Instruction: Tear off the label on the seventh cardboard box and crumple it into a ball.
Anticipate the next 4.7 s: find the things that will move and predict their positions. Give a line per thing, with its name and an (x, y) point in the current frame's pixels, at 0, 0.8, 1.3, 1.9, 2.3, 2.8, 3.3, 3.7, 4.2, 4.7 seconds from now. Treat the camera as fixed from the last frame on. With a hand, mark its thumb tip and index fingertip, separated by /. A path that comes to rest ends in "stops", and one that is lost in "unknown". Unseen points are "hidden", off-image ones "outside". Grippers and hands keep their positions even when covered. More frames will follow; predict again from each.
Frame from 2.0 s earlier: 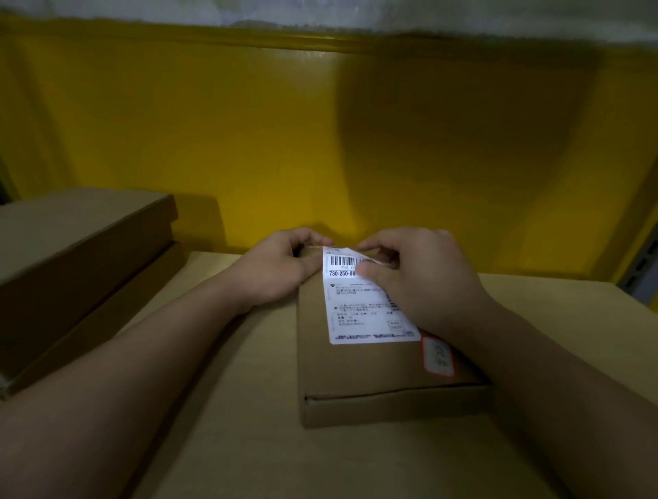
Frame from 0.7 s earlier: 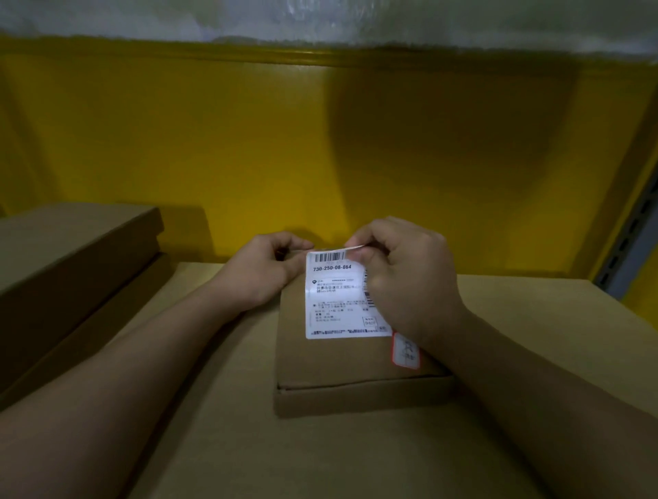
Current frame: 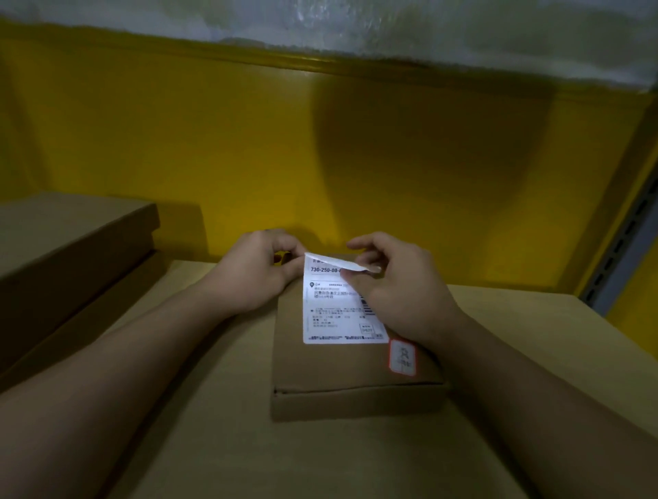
flat brown cardboard box: (353, 336) (354, 328) (348, 325) (350, 323) (345, 320) (342, 317) (344, 318) (348, 310) (342, 300) (345, 318)
white shipping label: (343, 299) (345, 296) (339, 291) (339, 285) (337, 276) (336, 280) (339, 276) (345, 268) (389, 227) (346, 259)
left hand: (309, 259)/(309, 264) (320, 270)/(319, 268) (309, 264)/(324, 256) (317, 264)/(327, 258) (317, 265)/(325, 257) (316, 268)/(328, 265) (315, 266)/(325, 267) (318, 261)/(325, 264) (319, 259)/(319, 269) (312, 252)/(318, 259)
right hand: (344, 268)/(344, 243) (340, 277)/(344, 262) (347, 269)/(343, 277) (349, 259)/(344, 266) (358, 253)/(352, 262) (343, 256)/(349, 255) (339, 274)/(345, 286) (344, 265)/(349, 265) (380, 230)/(381, 225) (348, 252)/(359, 255)

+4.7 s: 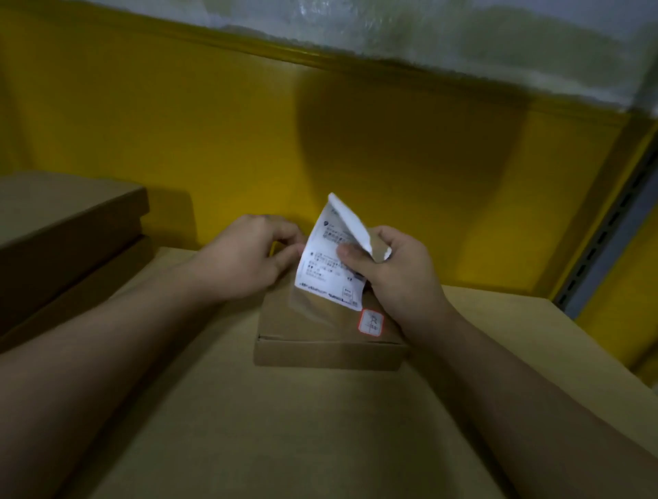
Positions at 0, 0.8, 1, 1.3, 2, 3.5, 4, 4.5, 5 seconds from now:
flat brown cardboard box: (331, 312) (331, 314) (332, 312) (329, 312) (301, 309) (311, 312) (324, 323) (312, 330) (297, 329)
white shipping label: (335, 254) (329, 275) (330, 269) (332, 278) (322, 289) (331, 290) (354, 293) (338, 306) (337, 305)
small red-bordered sticker: (371, 323) (371, 323) (371, 323) (371, 323) (342, 302) (377, 267) (382, 272) (371, 280) (366, 279)
left hand: (302, 246)/(308, 253) (340, 273)/(341, 188) (337, 270)/(352, 190) (332, 264)/(354, 233) (329, 275)/(350, 263) (334, 257)/(333, 261) (358, 273)/(341, 276) (339, 266)/(348, 263) (341, 276)/(340, 283)
right hand: (338, 247)/(349, 251) (341, 264)/(354, 258) (341, 271)/(351, 250) (354, 285)/(353, 276) (336, 296)/(337, 268) (376, 266)/(367, 269) (372, 270)/(370, 258) (353, 270)/(355, 272) (354, 273)/(352, 267)

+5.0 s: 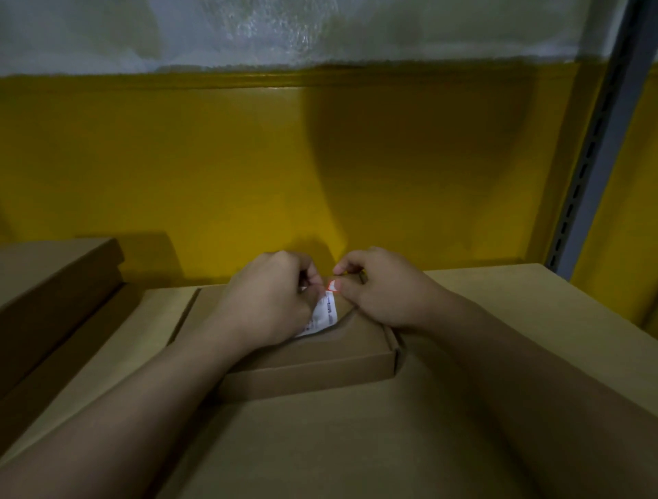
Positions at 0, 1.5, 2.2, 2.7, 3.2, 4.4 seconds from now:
flat brown cardboard box: (288, 345) (289, 348) (282, 329) (289, 342) (266, 339) (254, 349)
white shipping label: (320, 314) (306, 316) (344, 289) (341, 310) (309, 271) (312, 295)
small red-bordered sticker: (333, 285) (328, 288) hidden hidden hidden (321, 302)
left hand: (318, 284)/(318, 291) (320, 283)/(295, 263) (315, 351)/(341, 254) (336, 346)/(370, 286) (315, 243)/(310, 247) (317, 310)/(324, 300)
right hand: (332, 278)/(331, 272) (329, 276)/(321, 275) (340, 274)/(336, 278) (345, 280)/(342, 286) (333, 288)/(324, 284) (316, 325)/(317, 252)

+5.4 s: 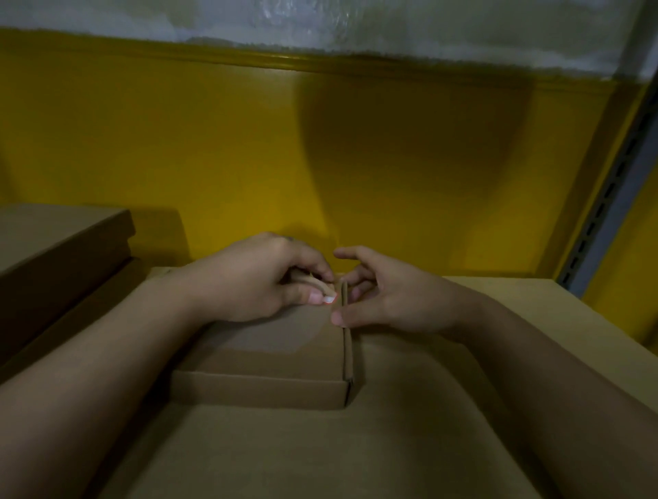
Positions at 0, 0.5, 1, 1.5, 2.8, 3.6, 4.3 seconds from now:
flat brown cardboard box: (257, 337) (245, 334) (239, 333) (239, 332) (236, 335) (234, 328) (235, 326)
white shipping label: (311, 281) (302, 275) (302, 268) (294, 270) (303, 261) (295, 269) (299, 269)
small red-bordered sticker: (330, 298) (326, 294) (326, 292) (323, 292) (322, 299) (318, 298) (314, 293)
left hand: (324, 295)/(337, 280) (317, 283)/(317, 284) (319, 272)/(315, 276) (310, 289)/(318, 275) (316, 263)/(301, 252) (337, 282)/(313, 266) (304, 282)/(324, 264)
right hand: (326, 320)/(328, 247) (324, 300)/(319, 273) (322, 300)/(314, 280) (316, 297)/(314, 276) (322, 335)/(316, 285) (305, 329)/(310, 288) (299, 334)/(309, 291)

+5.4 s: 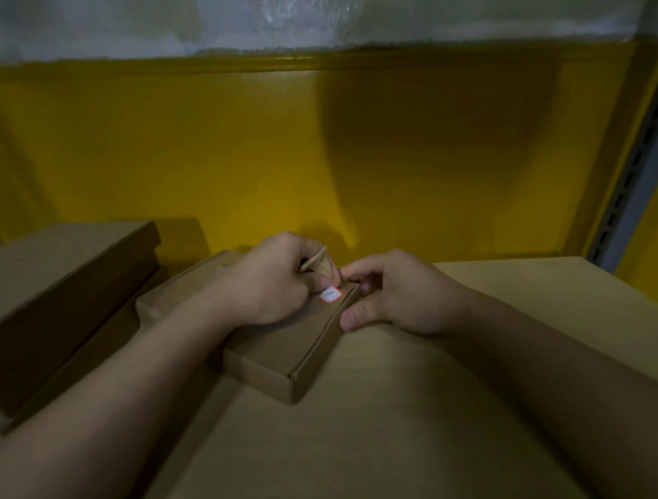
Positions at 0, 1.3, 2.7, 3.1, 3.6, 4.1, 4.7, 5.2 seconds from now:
flat brown cardboard box: (252, 327) (261, 313) (256, 285) stops
white shipping label: (317, 261) (307, 245) (574, 288) outside hidden hidden hidden hidden
small red-bordered sticker: (330, 294) (330, 269) hidden hidden hidden hidden hidden hidden
left hand: (331, 278)/(338, 284) (331, 255)/(345, 254) (399, 211)/(430, 177) unknown
right hand: (335, 325)/(322, 277) (337, 312)/(328, 271) outside unknown

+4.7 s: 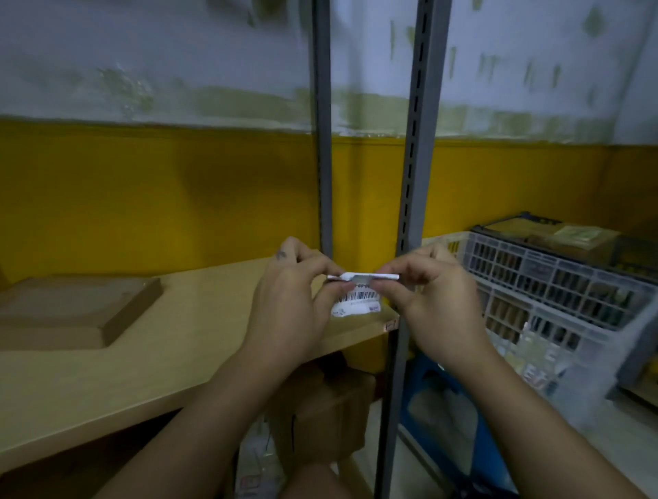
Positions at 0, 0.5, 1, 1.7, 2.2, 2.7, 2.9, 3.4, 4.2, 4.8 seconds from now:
flat brown cardboard box: (64, 309) (64, 309) (64, 309) (64, 309) (64, 309) (64, 309) (64, 309) (75, 309) (79, 319) (57, 320)
white shipping label: (359, 289) (408, 312) (475, 419) hidden hidden hidden hidden hidden hidden hidden
left hand: (347, 279)/(344, 272) (396, 286)/(394, 293) (452, 415)/(454, 385) (455, 475)/(445, 443) (415, 370)/(411, 346) (187, 321)/(181, 292) (91, 330)/(87, 309) (77, 347)/(64, 310) (61, 333)/(38, 339) (5, 348)/outside
right hand: (371, 279)/(376, 274) (428, 290)/(421, 297) (488, 394)/(480, 408) outside (426, 384)/(429, 351) (230, 318)/(228, 281) (150, 328)/(147, 290) (92, 318)/(95, 293) (77, 357)/(88, 321) (53, 357)/(67, 293)

